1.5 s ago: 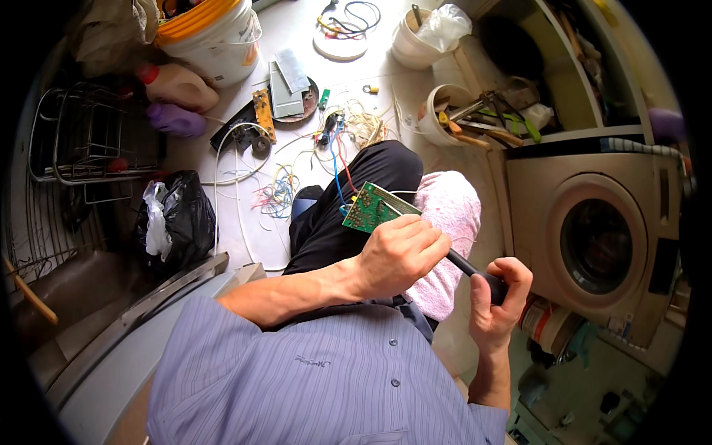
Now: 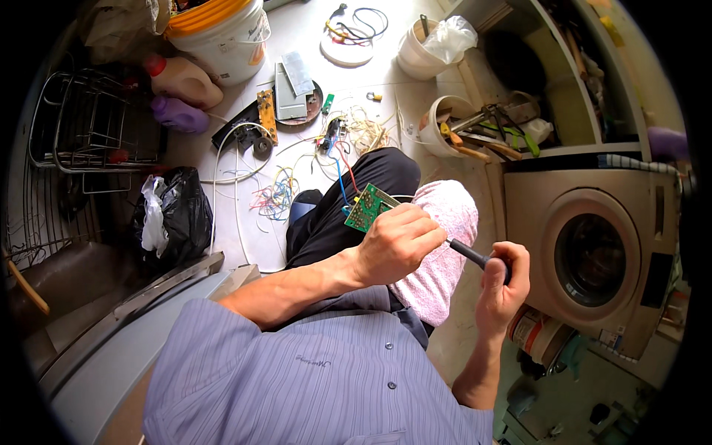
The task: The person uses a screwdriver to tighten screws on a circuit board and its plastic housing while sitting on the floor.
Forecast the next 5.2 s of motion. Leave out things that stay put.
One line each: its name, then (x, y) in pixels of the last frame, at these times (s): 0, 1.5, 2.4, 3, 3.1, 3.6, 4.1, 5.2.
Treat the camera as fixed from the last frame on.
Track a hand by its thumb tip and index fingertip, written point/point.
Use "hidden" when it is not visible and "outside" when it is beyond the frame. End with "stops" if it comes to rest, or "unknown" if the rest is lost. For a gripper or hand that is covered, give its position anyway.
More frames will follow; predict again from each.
left hand: (432, 243)/(442, 232) (415, 225)/(425, 221) (408, 221)/(418, 214) (406, 224)/(418, 215) (399, 220)/(413, 214) (396, 216)/(404, 206) (390, 208)/(401, 202) (374, 192)/(382, 190)
right hand: (483, 258)/(498, 250) (478, 252)/(493, 230) (473, 251)/(500, 221) (476, 250)/(501, 226) (481, 245)/(505, 222) (480, 242)/(505, 220) (482, 244)/(503, 218) (477, 249)/(498, 227)

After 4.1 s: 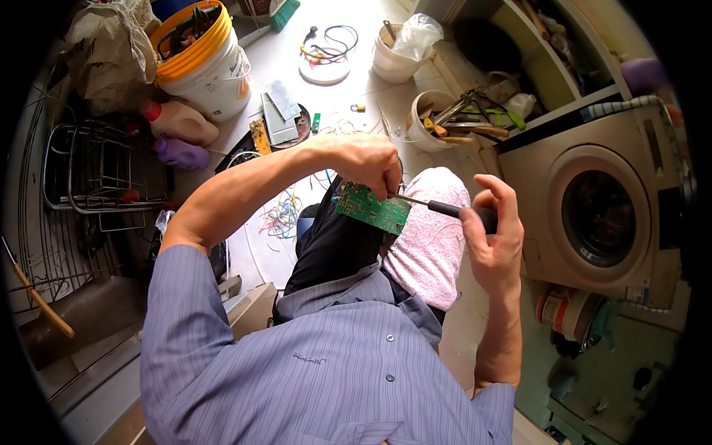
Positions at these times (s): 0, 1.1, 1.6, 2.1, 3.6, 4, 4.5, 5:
green circuit board: (374, 208) (374, 209) (371, 207) (373, 206) (374, 209) (367, 204) (361, 198) (399, 182)
black-handled screwdriver: (434, 206) (431, 212) (425, 212) (471, 227) (442, 237) (459, 245) (444, 243) (444, 240)
left hand: (377, 202)/(388, 195) (360, 190)/(369, 187) (360, 185)/(369, 186) (369, 177)/(373, 178) (367, 184)/(363, 187) (342, 184)/(357, 180) (340, 169)/(355, 171) (403, 111)/(405, 107)
right hand: (463, 213)/(478, 183) (457, 218)/(470, 190) (445, 230)/(461, 192) (480, 198)/(493, 180) (437, 171)/(434, 175) (451, 178)/(448, 183) (401, 195)/(405, 184) (415, 182)/(416, 197)

